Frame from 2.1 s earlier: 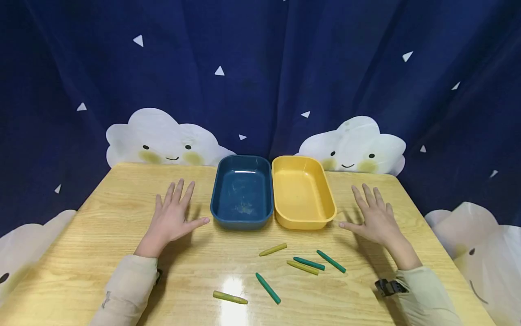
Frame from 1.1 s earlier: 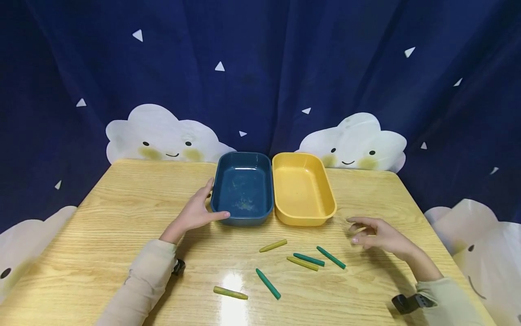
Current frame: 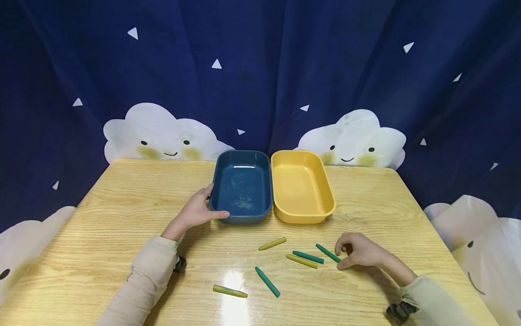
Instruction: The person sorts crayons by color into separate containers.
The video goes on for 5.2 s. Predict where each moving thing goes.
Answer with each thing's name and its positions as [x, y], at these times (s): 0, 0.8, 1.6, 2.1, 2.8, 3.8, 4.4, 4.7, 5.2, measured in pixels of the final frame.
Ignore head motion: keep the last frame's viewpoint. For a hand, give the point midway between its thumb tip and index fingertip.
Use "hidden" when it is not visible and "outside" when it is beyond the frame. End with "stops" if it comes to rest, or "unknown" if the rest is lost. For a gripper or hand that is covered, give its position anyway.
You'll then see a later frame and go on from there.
green crayon: [329, 254] [333, 246] [323, 214] [317, 192] [303, 172] [266, 155] [251, 151] [242, 148] [238, 150]
right hand: [340, 260] [346, 243] [336, 211] [327, 190] [314, 168] [277, 152] [261, 148] [252, 144] [248, 146]

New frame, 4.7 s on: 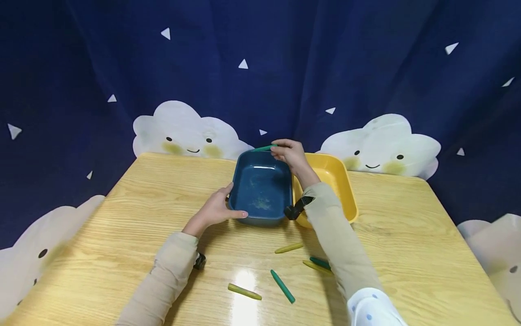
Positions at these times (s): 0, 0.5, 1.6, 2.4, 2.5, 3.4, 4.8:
green crayon: [264, 149] [259, 150] [257, 162] [258, 172] stops
right hand: [274, 145] [269, 147] [264, 159] [264, 162] [265, 161] [282, 165] [327, 225]

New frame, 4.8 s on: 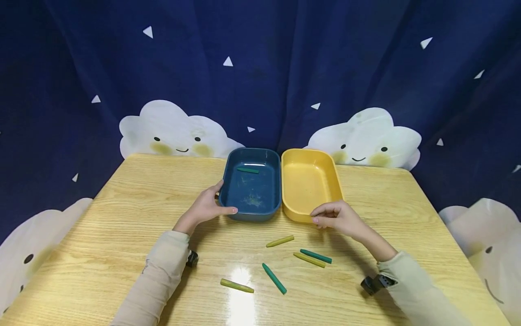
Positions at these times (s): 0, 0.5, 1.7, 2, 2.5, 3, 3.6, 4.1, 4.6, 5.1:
green crayon: [316, 256] [316, 256] [315, 255] [315, 253] [313, 247] [309, 233] [302, 205] [291, 189] [282, 174] [270, 162]
right hand: [314, 218] [324, 240] [329, 257] [329, 253] [328, 247] [324, 233] [317, 208] [306, 192] [296, 178] [284, 165]

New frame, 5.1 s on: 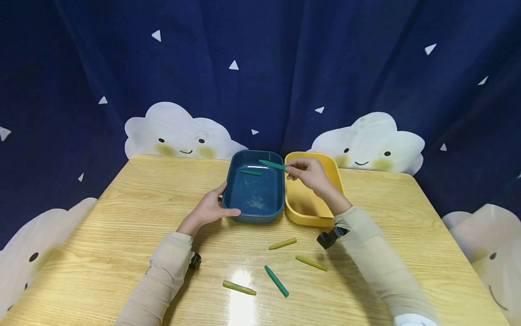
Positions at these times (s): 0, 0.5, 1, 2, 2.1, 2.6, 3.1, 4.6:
green crayon: [274, 165] [263, 156] [260, 151] [252, 152] [251, 154] [249, 163] [252, 172] [257, 183]
right hand: [287, 168] [276, 157] [272, 153] [263, 155] [262, 156] [259, 161] [259, 162] [267, 161]

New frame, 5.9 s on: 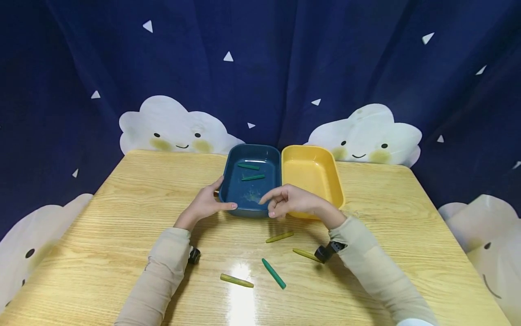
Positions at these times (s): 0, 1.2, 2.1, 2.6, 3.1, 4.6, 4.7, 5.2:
green crayon: [274, 273] [274, 273] [276, 277] [277, 272] [274, 262] [265, 200] [263, 196] [260, 175]
right hand: [267, 210] [270, 262] [272, 265] [276, 262] [274, 251] [275, 197] [274, 192] [270, 173]

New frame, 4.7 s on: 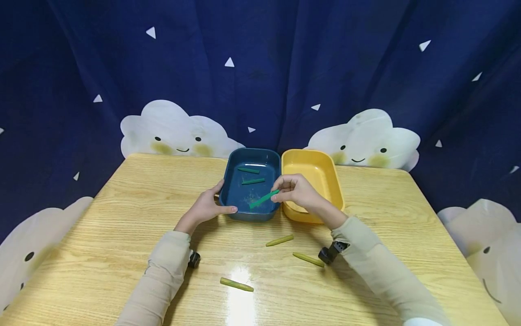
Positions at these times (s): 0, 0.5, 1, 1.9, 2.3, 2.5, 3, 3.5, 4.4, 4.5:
green crayon: [264, 199] [260, 178] [258, 161] [256, 152] [252, 154] [251, 156] [249, 164] [252, 175] stops
right hand: [274, 196] [270, 177] [267, 160] [263, 151] [260, 153] [258, 156] [255, 162] [257, 160] [263, 153] [265, 155]

